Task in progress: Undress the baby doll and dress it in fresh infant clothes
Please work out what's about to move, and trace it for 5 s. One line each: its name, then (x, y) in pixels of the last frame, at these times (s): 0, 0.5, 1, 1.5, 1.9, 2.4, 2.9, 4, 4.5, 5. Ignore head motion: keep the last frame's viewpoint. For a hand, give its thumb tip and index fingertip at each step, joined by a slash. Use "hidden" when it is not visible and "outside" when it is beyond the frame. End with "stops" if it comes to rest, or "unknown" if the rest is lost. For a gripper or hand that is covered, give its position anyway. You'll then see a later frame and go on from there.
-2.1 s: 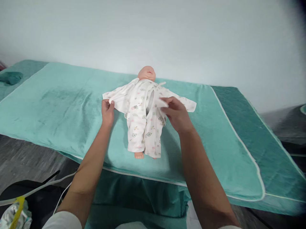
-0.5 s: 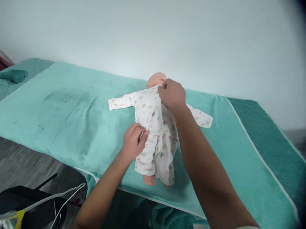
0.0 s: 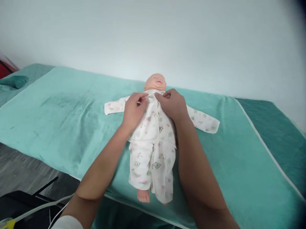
left hand: (146, 99)/(150, 96) (155, 92)/(156, 94) (158, 88)/(158, 89) (161, 88)/(159, 91) (156, 93)/(158, 91) (156, 100)/(156, 101) (157, 104)/(157, 105) (160, 101)/(158, 104) (158, 101)/(159, 101) (155, 103)/(157, 101)
right hand: (156, 95)/(164, 98) (163, 91)/(163, 94) (163, 90)/(163, 91) (159, 95)/(158, 96) (157, 98)/(157, 97) (157, 109)/(162, 105) (161, 106)/(161, 106) (163, 106)/(161, 103) (159, 109)/(158, 103) (160, 116)/(161, 105)

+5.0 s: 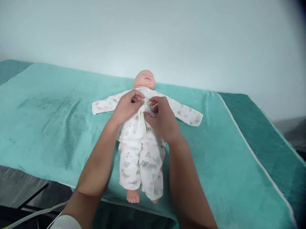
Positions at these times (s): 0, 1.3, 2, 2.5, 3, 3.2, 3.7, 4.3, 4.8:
left hand: (143, 102)/(145, 99) (153, 109)/(149, 109) (154, 109)/(149, 109) (152, 110)/(147, 112) (152, 112)/(146, 106) (148, 119)/(148, 116) (149, 96)/(153, 91) (145, 96)/(149, 90) (118, 106)/(114, 95)
right hand: (148, 114)/(149, 103) (156, 111)/(158, 115) (151, 113)/(154, 115) (147, 115)/(151, 111) (146, 116)/(151, 111) (153, 110)/(157, 108) (149, 108)/(143, 107) (146, 96)/(143, 92) (165, 107)/(167, 99)

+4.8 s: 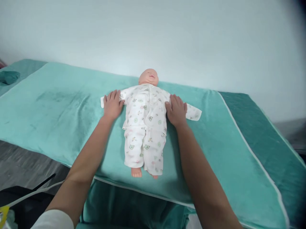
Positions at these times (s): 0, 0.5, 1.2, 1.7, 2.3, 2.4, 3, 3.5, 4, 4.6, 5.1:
left hand: (124, 100)/(121, 91) (102, 106)/(103, 99) (111, 137)/(115, 130) (139, 170)/(132, 156) (132, 174)/(130, 164) (132, 173)/(130, 164) (123, 170)/(124, 168) (123, 169)/(123, 162) (133, 169)/(134, 165) (125, 131)/(128, 125) (130, 110)/(128, 103)
right hand: (167, 102)/(169, 96) (190, 112)/(193, 108) (164, 141)/(166, 133) (142, 168)/(141, 162) (138, 167)/(138, 164) (135, 165)/(136, 163) (143, 180)/(141, 175) (159, 184)/(163, 188) (156, 183)/(157, 183) (159, 131)/(155, 123) (164, 113)/(159, 114)

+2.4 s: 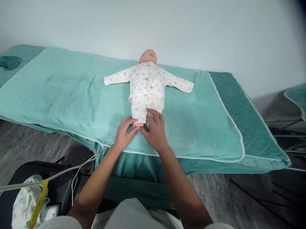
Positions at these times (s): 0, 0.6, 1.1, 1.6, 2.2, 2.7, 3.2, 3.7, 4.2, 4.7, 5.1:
left hand: (140, 127)/(138, 121) (132, 129)/(133, 127) (132, 128)/(131, 123) (140, 127)/(141, 124) (132, 99)/(133, 97) (135, 84)/(131, 80) (139, 78)/(136, 73) (107, 117)/(107, 112) (51, 188)/(48, 186) (46, 186)/(49, 186) (51, 179)/(49, 181)
right hand: (142, 124)/(142, 121) (148, 133)/(147, 128) (161, 131)/(163, 133) (158, 134)/(158, 134) (159, 101)/(155, 95) (162, 85)/(158, 88) (167, 82)/(161, 79) (192, 94)/(191, 89) unknown

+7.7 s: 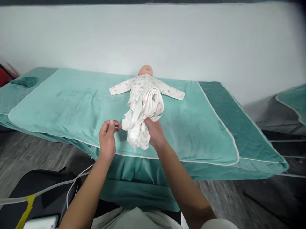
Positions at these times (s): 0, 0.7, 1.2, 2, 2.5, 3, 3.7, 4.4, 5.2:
white printed baby shirt: (143, 85) (143, 85) (143, 85) (146, 92) stops
white infant garment with teal print: (142, 117) (157, 112) (192, 109) (199, 113) stops
left hand: (114, 122)/(119, 125) (150, 114)/(151, 112) (135, 112)/(138, 110) (142, 79)/(149, 75) (142, 77)/(146, 75) (141, 79)/(147, 75) (146, 81)/(148, 81) stops
right hand: (141, 116)/(140, 110) (158, 108)/(149, 104) (192, 117)/(196, 107) (145, 77)/(147, 77) (150, 76)/(149, 75) (145, 78)/(147, 78) (150, 77)/(152, 76) (148, 81)/(148, 79) (147, 80)/(147, 79)

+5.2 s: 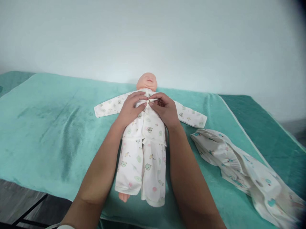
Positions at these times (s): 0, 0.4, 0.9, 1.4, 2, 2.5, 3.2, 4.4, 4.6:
white printed baby shirt: (146, 118) (146, 117) (146, 116) (146, 116) (145, 118) (147, 117) (145, 116) (144, 114) (144, 111)
left hand: (145, 104)/(149, 100) (146, 102)/(148, 100) (147, 101)/(150, 98) (148, 108)/(150, 112) (147, 112)/(145, 115) (148, 111)/(146, 114) (146, 106)/(144, 110) (135, 97)/(133, 102) (103, 93)/(107, 101)
right hand: (149, 102)/(149, 100) (149, 103)/(149, 98) (150, 101)/(153, 102) (159, 97)/(161, 96) (150, 110)/(148, 109) (152, 112)/(152, 110) (148, 115)/(149, 112) (157, 110)/(160, 115) (188, 106)/(189, 115)

